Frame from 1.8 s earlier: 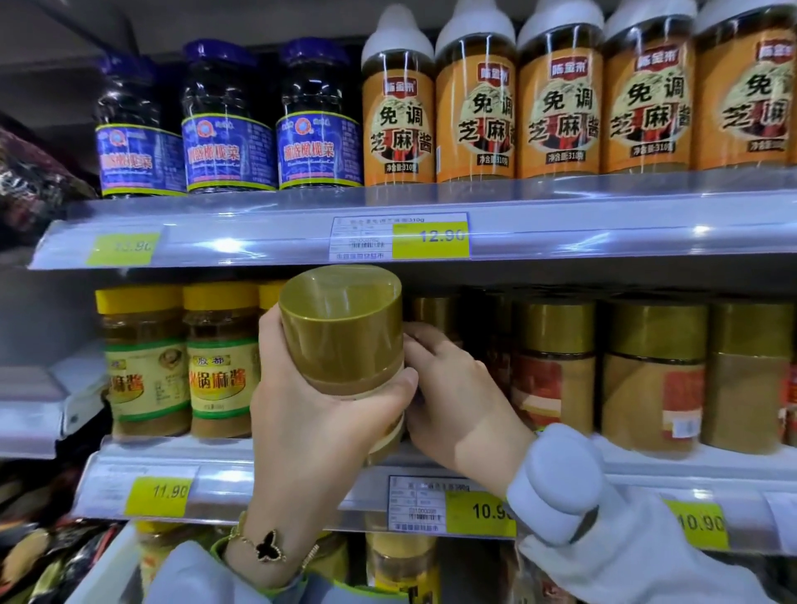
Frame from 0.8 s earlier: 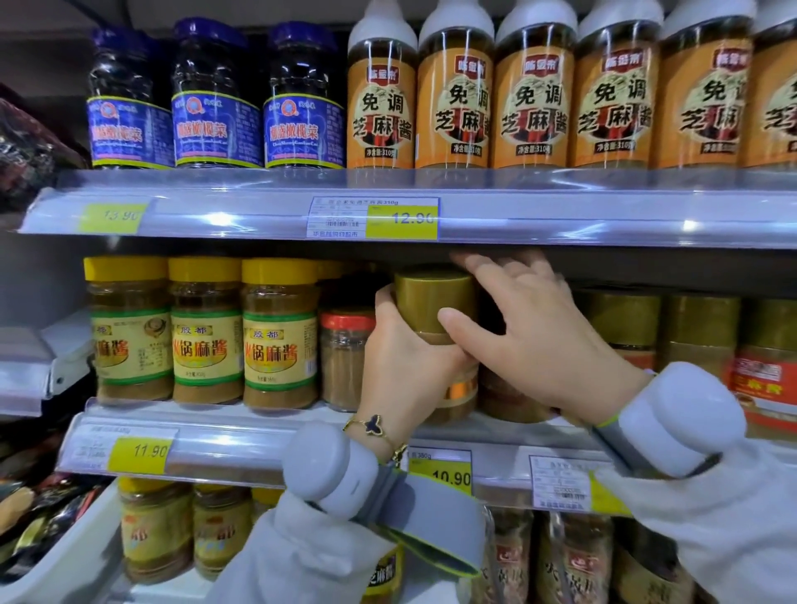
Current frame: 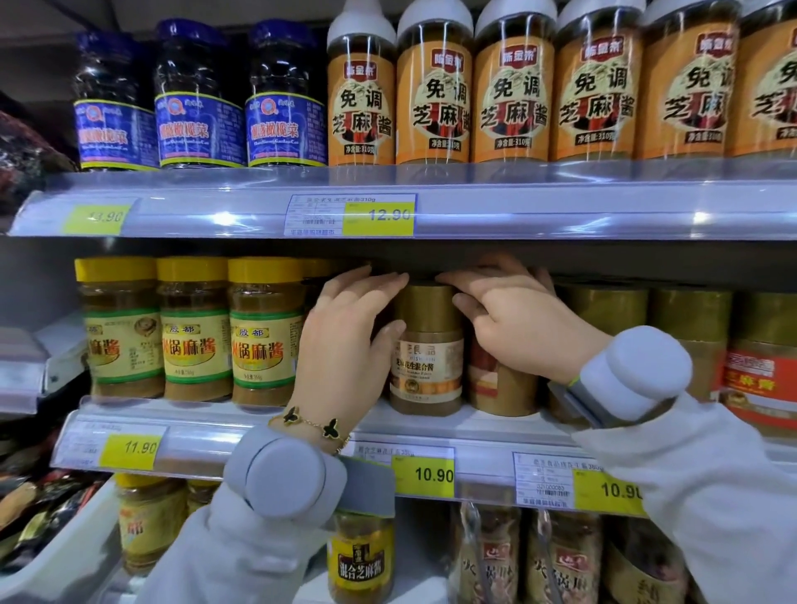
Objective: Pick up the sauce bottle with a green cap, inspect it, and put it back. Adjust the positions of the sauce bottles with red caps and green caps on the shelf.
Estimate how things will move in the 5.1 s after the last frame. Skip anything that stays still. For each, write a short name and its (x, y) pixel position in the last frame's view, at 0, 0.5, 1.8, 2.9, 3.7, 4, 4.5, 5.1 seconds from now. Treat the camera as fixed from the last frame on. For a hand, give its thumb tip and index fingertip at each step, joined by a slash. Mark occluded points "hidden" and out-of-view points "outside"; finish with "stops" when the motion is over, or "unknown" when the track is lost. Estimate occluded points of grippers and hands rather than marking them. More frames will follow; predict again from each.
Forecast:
red-capped sesame paste jar with blue label: (334, 357) (334, 357) (365, 345) (402, 343) outside outside outside outside
left hand: (395, 317)/(402, 268) (402, 315)/(400, 268) (388, 352)/(362, 314) (447, 349)/(384, 278) outside outside outside outside
right hand: (457, 288)/(431, 268) (436, 302)/(418, 266) (433, 307)/(419, 278) (428, 347)/(415, 261) outside outside outside outside

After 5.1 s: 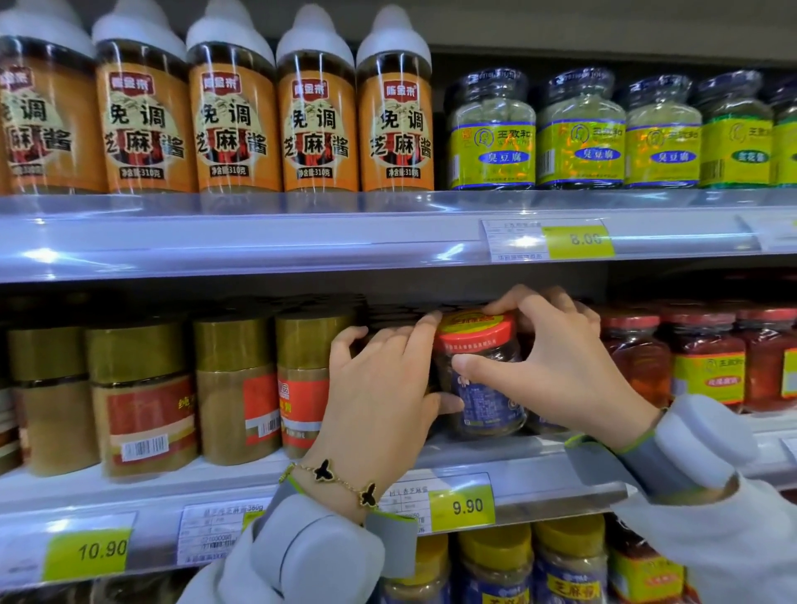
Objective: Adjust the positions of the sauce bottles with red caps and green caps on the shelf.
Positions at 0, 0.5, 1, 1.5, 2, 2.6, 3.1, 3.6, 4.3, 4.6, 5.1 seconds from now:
red-capped sesame paste jar with blue label: (481, 374) (478, 373) (476, 385) (478, 387) (476, 389) (479, 392) (482, 390) (494, 387) stops
red-capped sesame paste jar with blue label: (551, 398) (551, 398) (551, 398) (551, 398) (551, 398) (551, 398) (551, 398) (578, 382) stops
left hand: (468, 382)/(440, 295) (468, 372)/(439, 303) (457, 403)/(438, 336) (456, 401)/(432, 337) (458, 409)/(445, 330) (470, 416)/(454, 330) (484, 402)/(461, 330) (502, 409)/(485, 329) (506, 401)/(496, 328) (503, 407)/(493, 325) (501, 413)/(492, 330)
right hand: (456, 362)/(481, 313) (455, 349)/(492, 317) (468, 343)/(489, 334) (484, 348)/(479, 326) (497, 348)/(482, 329) (482, 348)/(484, 331) (504, 350)/(492, 329) (544, 339)/(527, 330) (552, 339)/(527, 321) (562, 344)/(531, 319) (561, 349)/(539, 326)

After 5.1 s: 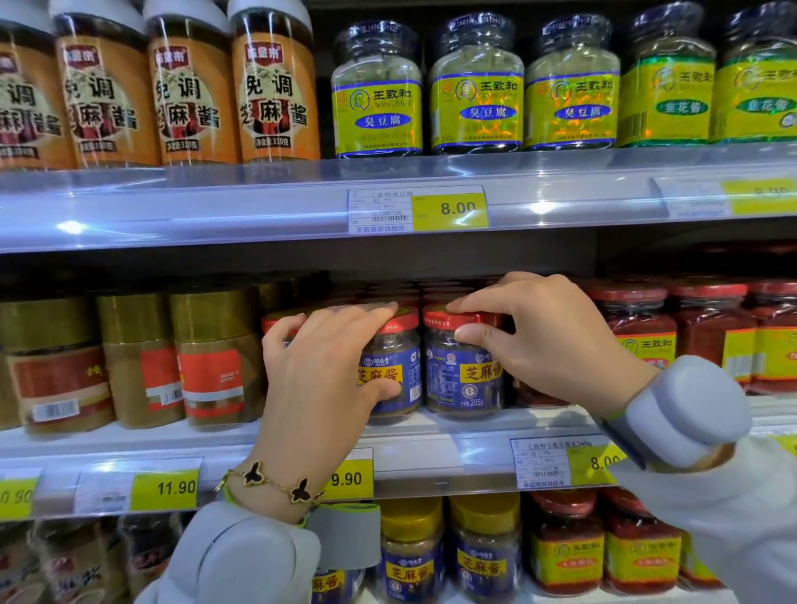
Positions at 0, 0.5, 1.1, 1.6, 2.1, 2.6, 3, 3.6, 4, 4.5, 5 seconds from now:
red-capped sesame paste jar with blue label: (391, 364) (389, 362) (379, 363) (375, 366) (374, 375) (374, 375) (374, 375) (373, 369) (376, 365) stops
red-capped sesame paste jar with blue label: (279, 329) (279, 329) (310, 365) (301, 366) (290, 369) (292, 367) (290, 368) (289, 367) (303, 363) (317, 365) (317, 365)
left hand: (396, 391)/(389, 308) (396, 394)/(389, 310) (298, 352)/(299, 315) (294, 334)/(297, 316) (262, 329)/(284, 316) (276, 329)/(286, 315) (268, 326)/(281, 312) (304, 335)/(283, 315) (324, 349)/(305, 299) (340, 329)/(332, 292) (527, 313)/(529, 287)
right hand: (454, 328)/(440, 303) (447, 327)/(438, 302) (466, 329)/(436, 304) (346, 336)/(330, 309) (309, 315)/(311, 316) (300, 313)/(301, 314) (294, 314)/(297, 321) (313, 364)/(317, 305) (326, 390)/(345, 308) (378, 314)/(380, 275) (610, 293)/(582, 274)

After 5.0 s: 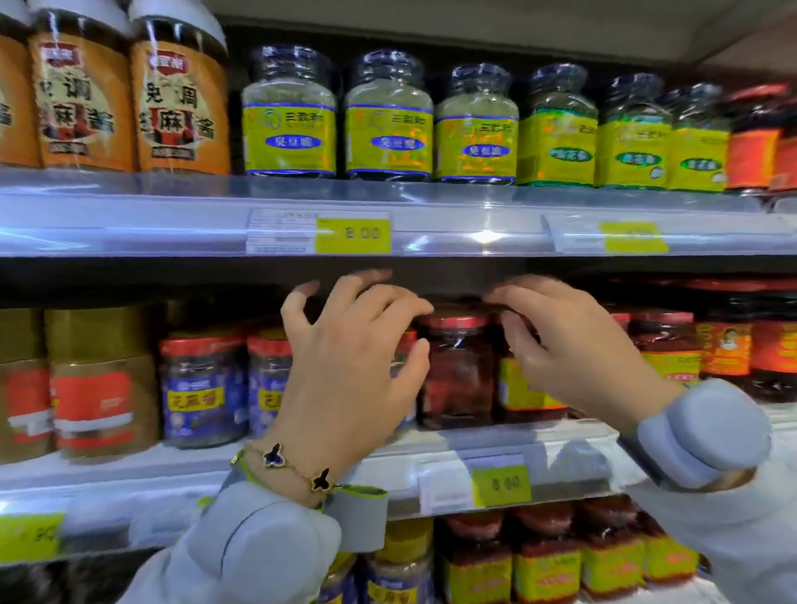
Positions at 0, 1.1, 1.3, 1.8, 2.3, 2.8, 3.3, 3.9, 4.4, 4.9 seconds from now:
red-capped bean curd jar with yellow label: (610, 330) (655, 359) (655, 361) (712, 354) (741, 356) outside outside (684, 359) (677, 361) (659, 367)
left hand: (423, 340)/(430, 313) (597, 362)/(571, 311) (616, 379)/(571, 313) (668, 390)/(600, 290) (699, 413)/(617, 304) (733, 429)/(661, 330) (686, 391)/(634, 304) (596, 374)/(580, 302) (589, 372)/(571, 311) (574, 382)/(567, 325)
right hand: (509, 320)/(487, 301) (582, 334)/(562, 291) (582, 339)/(559, 296) (616, 324)/(609, 285) (642, 314)/(624, 267) (717, 340)/(645, 304) (684, 341)/(649, 278) (591, 340)/(573, 291) (588, 331)/(554, 293) (578, 320)/(554, 309)

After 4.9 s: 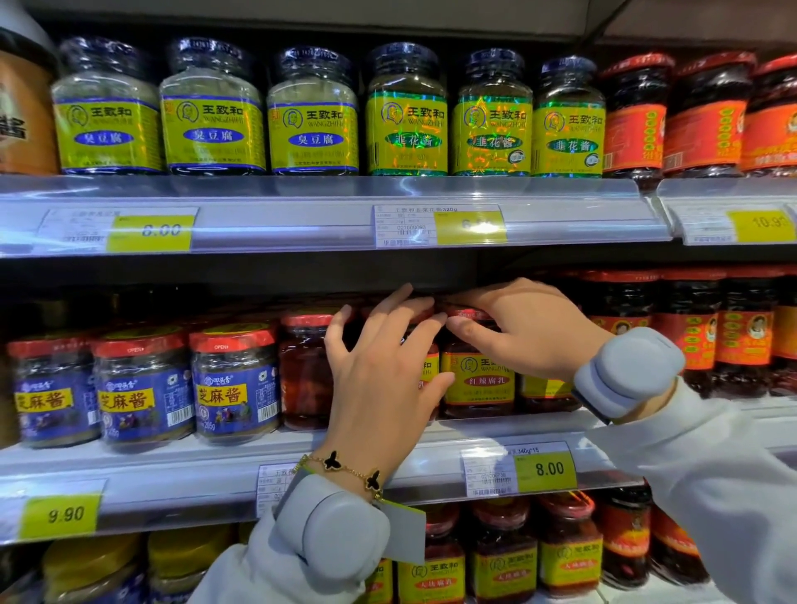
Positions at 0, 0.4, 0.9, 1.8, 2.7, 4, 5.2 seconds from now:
red-capped bean curd jar with yellow label: (477, 365) (442, 338) stops
red-capped bean curd jar with yellow label: (306, 371) (313, 369) (320, 367) (314, 365) (320, 347) (316, 391) (317, 348)
left hand: (449, 379)/(441, 319) (383, 342)/(358, 283) (300, 378)/(264, 311) (330, 397)/(272, 332) (368, 390)/(260, 300) (305, 388)/(317, 344) (314, 370)/(273, 286)
right hand: (447, 314)/(442, 303) (416, 305)/(400, 279) (284, 331)/(302, 309) (264, 339)/(302, 316) (257, 321)/(322, 288) (273, 322)/(313, 321) (274, 293)/(307, 281)

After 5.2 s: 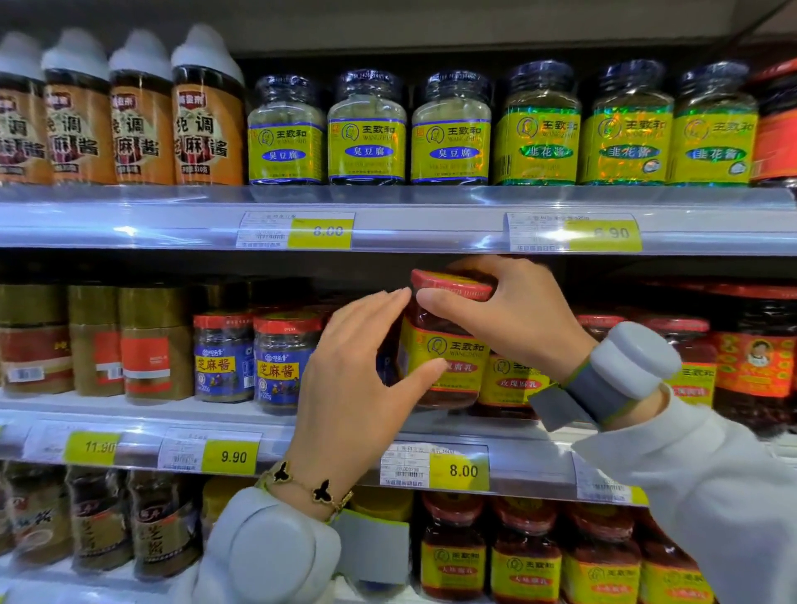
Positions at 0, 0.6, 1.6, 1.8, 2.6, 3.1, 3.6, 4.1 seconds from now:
red-capped bean curd jar with yellow label: (445, 341) (436, 356) (429, 360) stops
left hand: (446, 360)/(411, 283) (431, 365)/(407, 285) (432, 350)/(404, 295) (425, 355)/(400, 296) (65, 386)/(82, 347) (104, 376)/(102, 325) (134, 370)/(123, 326) (133, 367)/(125, 316)
right hand: (422, 289)/(436, 280) (402, 321)/(428, 306) (433, 319)/(430, 309) (436, 337)/(423, 317) (92, 378)/(93, 370) (141, 318)/(160, 278) (114, 298)/(148, 285) (119, 299)/(145, 286)

